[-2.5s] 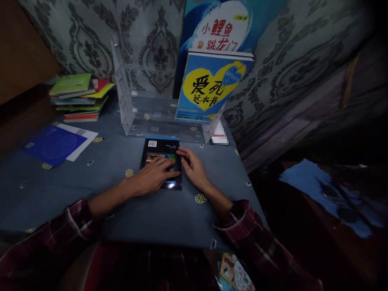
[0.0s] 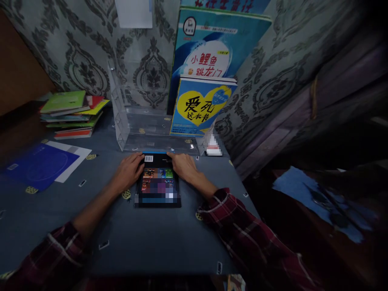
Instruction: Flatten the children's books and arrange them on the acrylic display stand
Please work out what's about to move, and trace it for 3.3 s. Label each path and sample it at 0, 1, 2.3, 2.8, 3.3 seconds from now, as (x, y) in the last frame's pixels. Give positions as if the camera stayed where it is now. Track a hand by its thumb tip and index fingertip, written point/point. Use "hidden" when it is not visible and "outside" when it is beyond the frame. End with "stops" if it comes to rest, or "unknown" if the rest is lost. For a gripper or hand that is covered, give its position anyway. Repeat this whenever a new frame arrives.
left hand: (143, 163)/(146, 157) (166, 175)/(176, 171) (137, 188)/(142, 179) (137, 198)/(141, 181) (141, 187)/(144, 175)
right hand: (174, 159)/(166, 153) (172, 159)/(172, 153) (168, 169)/(166, 161) (164, 203)/(161, 197) (173, 187)/(168, 179)

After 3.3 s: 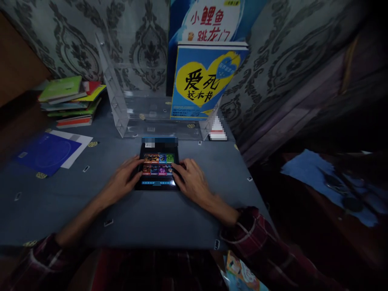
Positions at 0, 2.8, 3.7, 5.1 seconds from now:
blue book with Earth cover and black back: (159, 163) (160, 152) (148, 164) (149, 167)
left hand: (142, 172)/(145, 161) (143, 131)/(150, 137) (176, 174)/(171, 162) (175, 176)/(173, 173)
right hand: (173, 171)/(169, 164) (178, 148)/(173, 151) (177, 157)/(174, 163) (180, 155)/(177, 161)

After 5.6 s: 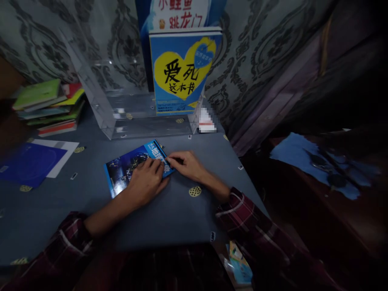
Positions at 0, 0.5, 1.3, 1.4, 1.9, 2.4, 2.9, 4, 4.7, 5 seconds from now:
blue book with Earth cover and black back: (136, 167) (138, 169) (136, 172) (138, 172) (137, 179) (143, 164) (145, 166) (147, 163) (162, 162) (166, 137)
left hand: (167, 175)/(164, 167) (120, 195)/(120, 179) (125, 172)/(128, 165) (131, 157)/(132, 149) (142, 143)/(135, 152) (128, 126)/(128, 142) (135, 132)/(139, 136) (129, 137)/(138, 142) (125, 161)/(136, 158) (139, 131)/(147, 133)
right hand: (167, 158)/(166, 165) (162, 164)/(162, 165) (149, 188)/(150, 182) (149, 190)/(149, 182) (153, 177)/(150, 161) (163, 148)/(169, 156) (162, 150)/(167, 158) (160, 156)/(163, 160) (183, 164)/(172, 161) (186, 139)/(187, 149)

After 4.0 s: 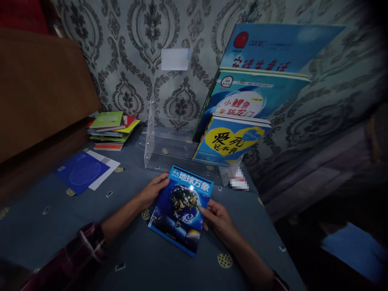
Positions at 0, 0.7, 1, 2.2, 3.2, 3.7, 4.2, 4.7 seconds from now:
blue book with Earth cover and black back: (181, 208) (205, 218) (213, 193) (222, 161) (216, 158) (217, 158) (219, 161) (220, 163)
left hand: (173, 179)/(174, 182) (174, 207)/(180, 205) (190, 182)/(192, 183) (205, 156)/(205, 155) (194, 161)/(193, 162) (194, 161)/(194, 163) (196, 160)/(192, 160) (199, 161)/(193, 159)
right hand: (198, 207)/(196, 210) (226, 230)/(212, 219) (233, 204)/(228, 210) (235, 164)/(234, 161) (238, 164)/(235, 163) (238, 164)/(236, 163) (240, 165)/(237, 162) (242, 165)/(239, 160)

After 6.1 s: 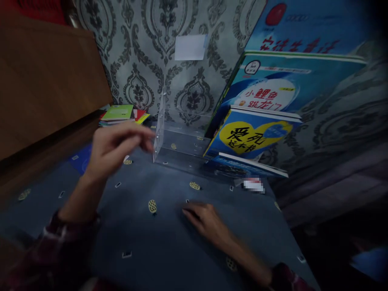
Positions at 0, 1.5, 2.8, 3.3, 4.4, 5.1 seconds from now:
light green book with a girl on the cover: (118, 112) (120, 125) (126, 158) (129, 177) (175, 215) (174, 213)
right hand: (184, 208)/(180, 214) (181, 207)/(178, 215) (181, 208)/(177, 213) (181, 209)/(176, 212) (188, 203)/(183, 202) (174, 212)/(168, 206)

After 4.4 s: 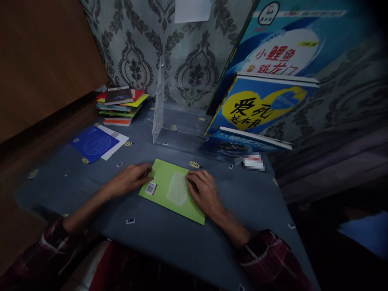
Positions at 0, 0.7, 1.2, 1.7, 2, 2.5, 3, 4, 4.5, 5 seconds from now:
light green book with a girl on the cover: (175, 190) (174, 188) (174, 188) (174, 188) (174, 188) (174, 188) (174, 188) (174, 188) (174, 188) (180, 181)
left hand: (151, 178)/(151, 176) (146, 166)/(158, 161) (146, 165)/(158, 161) (145, 166)/(158, 162) (148, 164)/(155, 160) (152, 167)/(156, 160) (152, 167)/(155, 160) (197, 225)/(207, 212) (190, 220)/(198, 203) (188, 183)/(187, 187)
right hand: (188, 180)/(183, 179) (174, 187)/(168, 183) (145, 199)/(140, 189) (152, 181)/(149, 172) (153, 175)/(153, 167) (153, 175)/(158, 163) (186, 183)/(188, 173) (207, 185)/(200, 178) (206, 185)/(200, 176) (214, 188)/(203, 186)

